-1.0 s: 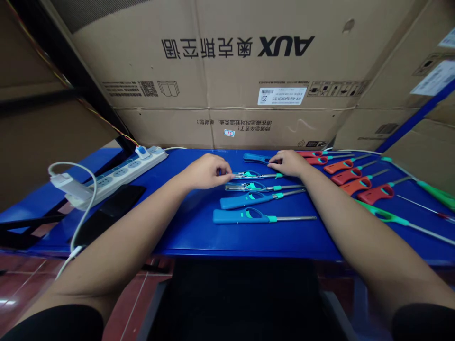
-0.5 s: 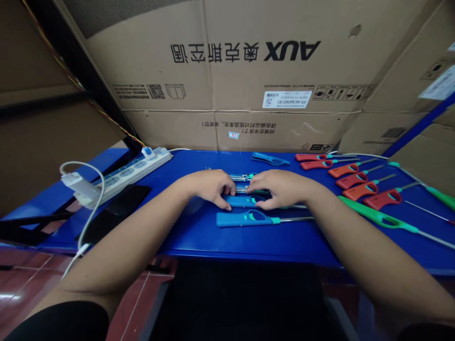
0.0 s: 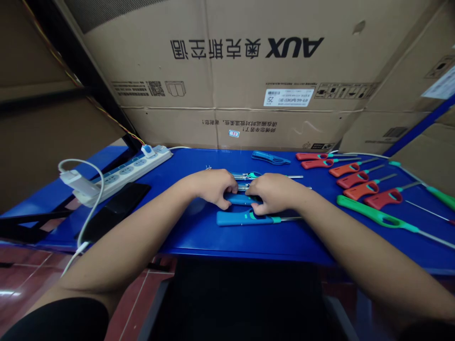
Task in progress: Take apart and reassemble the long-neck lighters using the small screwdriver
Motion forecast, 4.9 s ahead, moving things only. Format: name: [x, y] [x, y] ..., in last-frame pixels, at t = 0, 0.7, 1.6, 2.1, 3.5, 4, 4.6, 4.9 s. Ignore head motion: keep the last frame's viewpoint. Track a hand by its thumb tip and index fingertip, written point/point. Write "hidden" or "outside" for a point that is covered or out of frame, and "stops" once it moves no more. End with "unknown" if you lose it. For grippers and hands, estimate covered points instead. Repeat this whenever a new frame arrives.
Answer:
blue lighter casing half: [249, 200] [250, 181] [269, 155] [272, 153] [269, 164] stops
blue long-neck lighter: [252, 219] [252, 219] [252, 219] [252, 219] [246, 220] [244, 226] [241, 229] [242, 229]
left hand: [228, 205]/[232, 199] [236, 189]/[237, 176] [238, 168]/[235, 169] [238, 178]/[235, 178] [225, 227]/[226, 215] [221, 234]/[230, 211] [221, 238]/[230, 203] [219, 237]/[228, 203]
right hand: [254, 208]/[253, 203] [260, 177]/[258, 180] [271, 163]/[274, 161] [275, 158]/[279, 158] [256, 229]/[251, 224] [242, 234]/[241, 224] [230, 236]/[225, 226] [230, 236]/[216, 217]

